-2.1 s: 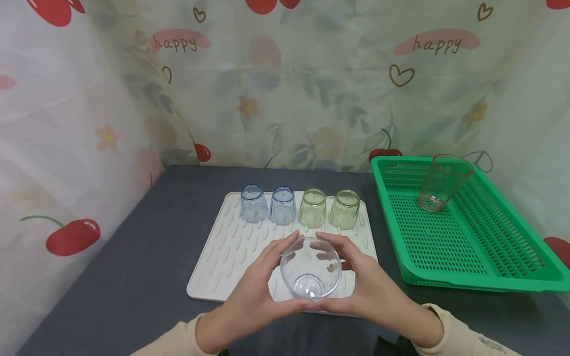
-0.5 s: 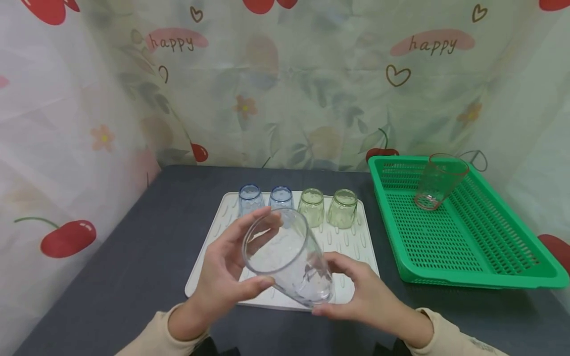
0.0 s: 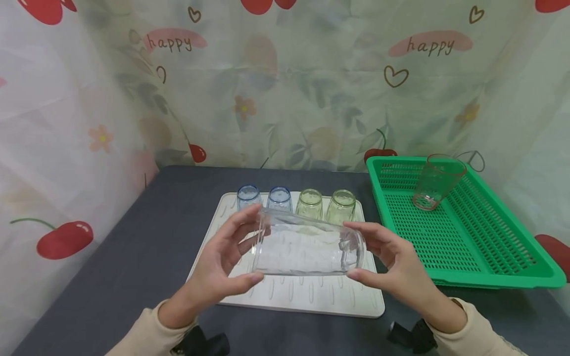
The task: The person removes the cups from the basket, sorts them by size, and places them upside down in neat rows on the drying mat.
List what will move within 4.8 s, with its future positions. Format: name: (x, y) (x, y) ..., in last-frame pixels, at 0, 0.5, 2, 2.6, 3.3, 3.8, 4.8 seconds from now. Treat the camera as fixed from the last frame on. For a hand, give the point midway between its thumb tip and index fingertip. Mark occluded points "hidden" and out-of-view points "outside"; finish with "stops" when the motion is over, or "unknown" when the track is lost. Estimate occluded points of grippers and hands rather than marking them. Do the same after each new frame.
tall clear cup: (305, 245) (315, 251) (279, 242) (272, 244) (269, 246) stops
left hand: (264, 236) (276, 248) (244, 255) (244, 265) stops
right hand: (345, 245) (348, 232) (280, 219) (270, 220) (266, 223) stops

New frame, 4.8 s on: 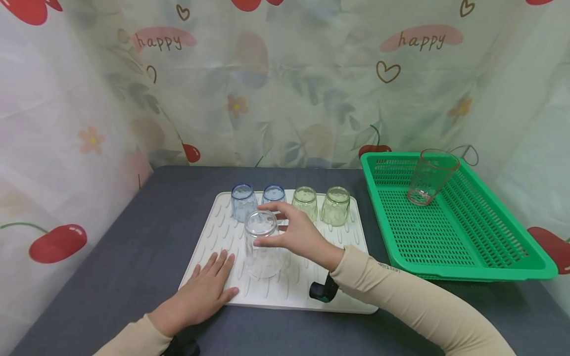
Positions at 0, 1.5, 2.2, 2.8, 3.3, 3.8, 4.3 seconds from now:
right hand: (257, 223) (263, 217) (336, 154) (419, 122) (434, 130) (436, 144) (434, 156)

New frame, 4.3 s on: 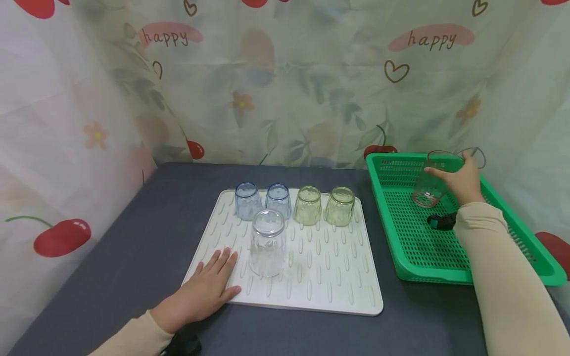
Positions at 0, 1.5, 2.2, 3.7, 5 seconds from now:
tall pink cup: (436, 180) (431, 173) (415, 156) (315, 279) (300, 275)
right hand: (441, 158) (431, 149) (418, 138) (311, 273) (312, 288)

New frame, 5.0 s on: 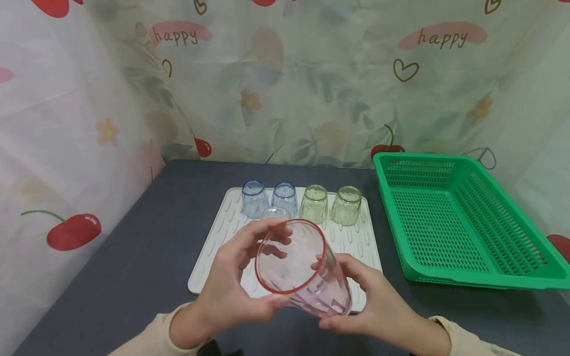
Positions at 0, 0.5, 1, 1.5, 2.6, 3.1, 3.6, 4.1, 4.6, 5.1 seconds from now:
tall pink cup: (307, 272) (325, 258) (348, 258) (347, 260) (330, 246) (328, 243) (326, 240) (324, 241) (326, 241) hidden
left hand: (289, 253) (276, 248) (276, 247) (248, 225) (248, 259) (248, 260) unknown
right hand: (318, 286) (350, 261) (369, 239) (347, 240) (329, 228) (327, 225) stops

